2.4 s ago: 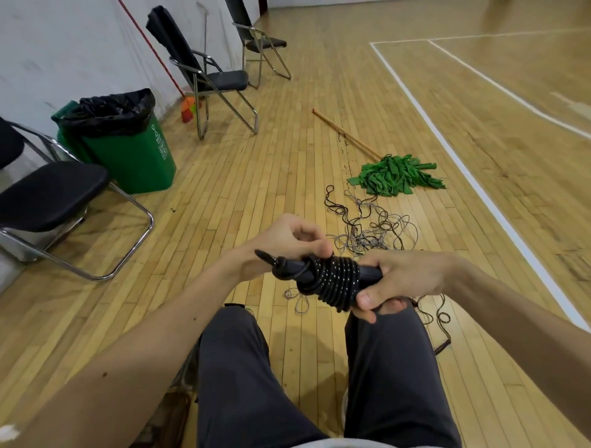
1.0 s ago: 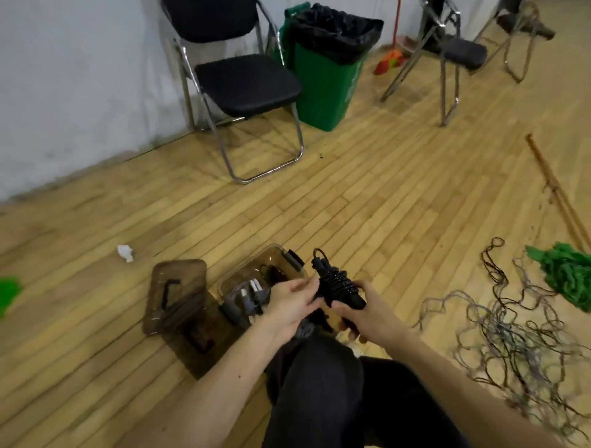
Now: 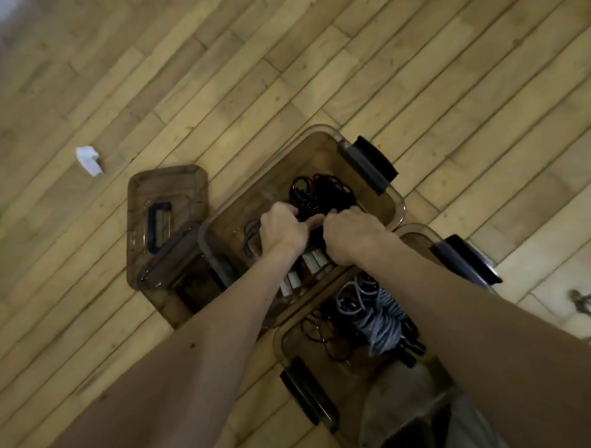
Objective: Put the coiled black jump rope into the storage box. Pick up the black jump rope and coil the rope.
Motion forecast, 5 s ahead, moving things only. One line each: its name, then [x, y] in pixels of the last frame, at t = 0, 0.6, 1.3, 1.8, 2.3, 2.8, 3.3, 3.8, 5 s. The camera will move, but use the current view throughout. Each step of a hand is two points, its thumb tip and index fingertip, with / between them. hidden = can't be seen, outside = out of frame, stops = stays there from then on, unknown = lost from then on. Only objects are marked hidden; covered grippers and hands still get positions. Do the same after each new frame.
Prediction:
black jump rope: [321, 203] [329, 212] stops

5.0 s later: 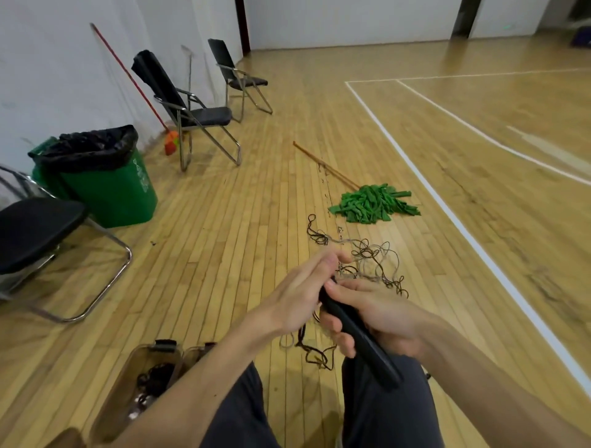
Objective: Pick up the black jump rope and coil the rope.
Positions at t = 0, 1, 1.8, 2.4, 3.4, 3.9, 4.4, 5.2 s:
black jump rope: [351, 325] [324, 314] [312, 321] [325, 285] [335, 323] [330, 331] [327, 312] [327, 289]
left hand: [333, 250]/[354, 263] [326, 275]/[320, 285] [312, 277]/[297, 298] [312, 271]/[320, 278] [331, 336]/[308, 304] [329, 338]/[317, 300] [333, 306]/[319, 285] [313, 229]/[333, 272]
right hand: [315, 284]/[320, 303] [314, 339]/[318, 338] [300, 343]/[311, 346] [310, 309]/[320, 309] [346, 352]/[356, 347] [340, 355]/[349, 351] [315, 337]/[338, 331] [321, 299]/[355, 319]

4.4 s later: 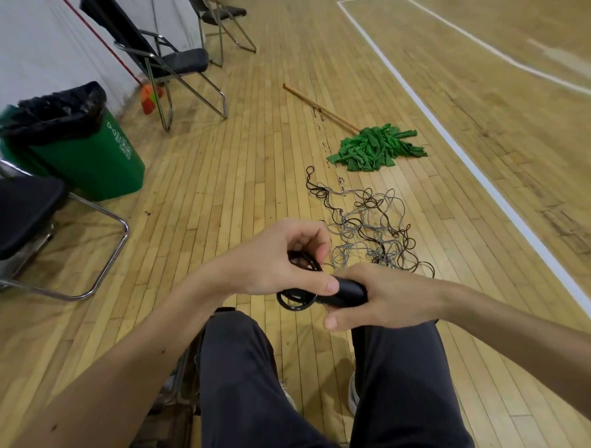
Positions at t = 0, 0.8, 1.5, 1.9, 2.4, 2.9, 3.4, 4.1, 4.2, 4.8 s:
black jump rope: [331, 290] [330, 266] [368, 213] [358, 236] [325, 302] [321, 313] [336, 244] [365, 222] [367, 222] [371, 230]
left hand: [338, 287]/[319, 263] [305, 197]/[336, 247] [334, 274]/[332, 284] [344, 239]/[331, 239] [344, 236]/[336, 236] [351, 238]/[347, 244] [321, 257]/[329, 222] [340, 246]/[327, 263] [335, 248]/[327, 263] [324, 231]/[312, 234]
right hand: [319, 323]/[346, 311] [323, 282]/[365, 302] [356, 215]/[376, 237] [343, 239]/[368, 259] [318, 309]/[354, 318] [316, 324]/[362, 335] [329, 262]/[362, 285] [350, 254]/[363, 247] [355, 250]/[368, 248] [361, 250]/[370, 252]

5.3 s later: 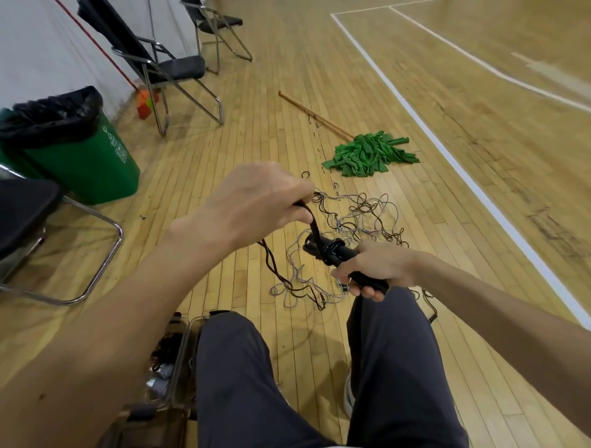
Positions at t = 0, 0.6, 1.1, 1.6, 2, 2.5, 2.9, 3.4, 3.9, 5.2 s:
black jump rope: [339, 258] [303, 307] [297, 315] [305, 273] [321, 238] [342, 232] [333, 235] [357, 218] [340, 238] [278, 341]
left hand: [315, 214]/[295, 205] [334, 234]/[318, 207] [325, 250]/[312, 233] [286, 254]/[289, 259] [306, 239]/[292, 270] [309, 252]/[295, 273] [296, 250]/[288, 261] [285, 250]/[274, 255] [309, 243]/[294, 243] [311, 268]/[293, 253]
right hand: [332, 277]/[345, 279] [301, 328]/[326, 335] [312, 349]/[337, 348] [310, 315]/[327, 318] [310, 278]/[323, 278] [323, 260]/[327, 256] [317, 262]/[325, 262] [344, 242]/[350, 241] [333, 263]/[336, 264] [303, 378]/[321, 377]

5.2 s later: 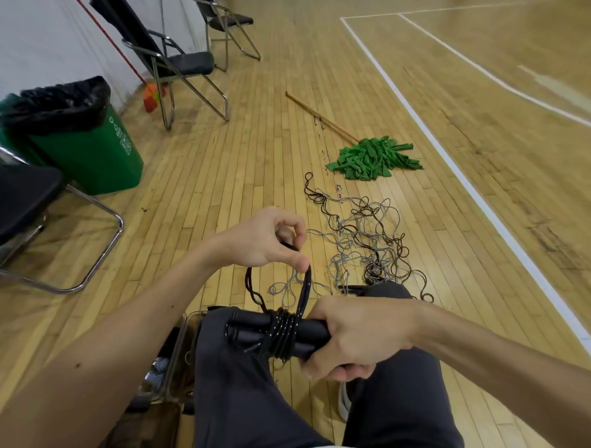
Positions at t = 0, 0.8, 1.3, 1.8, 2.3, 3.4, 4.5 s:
black jump rope: [284, 334] [340, 227] [350, 232] [343, 235] [316, 267] [277, 308] [319, 247]
left hand: [319, 265]/[301, 249] [318, 248]/[308, 279] [329, 272]/[324, 279] [315, 252]/[303, 251] [302, 249]/[269, 243] [307, 262]/[279, 253] [303, 266]/[302, 284]
right hand: [308, 372]/[327, 372] [333, 265]/[344, 258] [345, 261]/[354, 257] [338, 258]/[343, 259] [320, 290]/[325, 288] [289, 340]/[321, 341] [309, 277]/[310, 274]

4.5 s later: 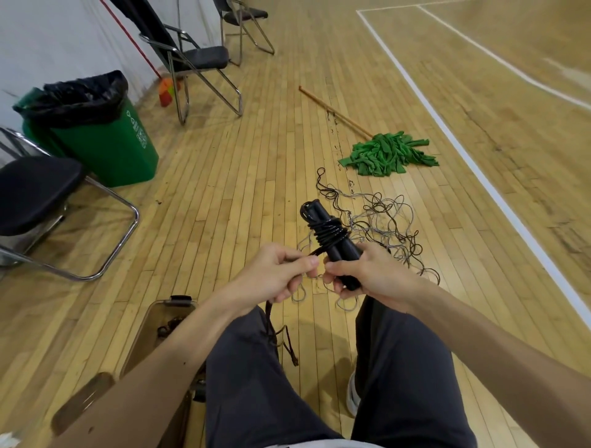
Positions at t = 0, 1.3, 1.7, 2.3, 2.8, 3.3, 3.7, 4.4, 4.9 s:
black jump rope: [332, 238] [332, 287] [312, 300] [306, 288] [310, 247] [319, 241] [353, 237] [334, 272] [305, 311]
left hand: [316, 257]/[315, 275] [338, 273]/[332, 263] [335, 270]/[325, 245] [329, 257]/[324, 252] [304, 250]/[308, 257] [314, 253]/[318, 275] [326, 269]/[315, 298] [334, 253]/[312, 239] [346, 267]/[317, 236]
right hand: [322, 268]/[323, 266] [332, 308]/[336, 304] [331, 327]/[341, 323] [331, 325]/[347, 322] [313, 299]/[314, 287] [317, 281]/[321, 273] [351, 271]/[356, 261] [342, 300]/[346, 295] [327, 342]/[335, 337]

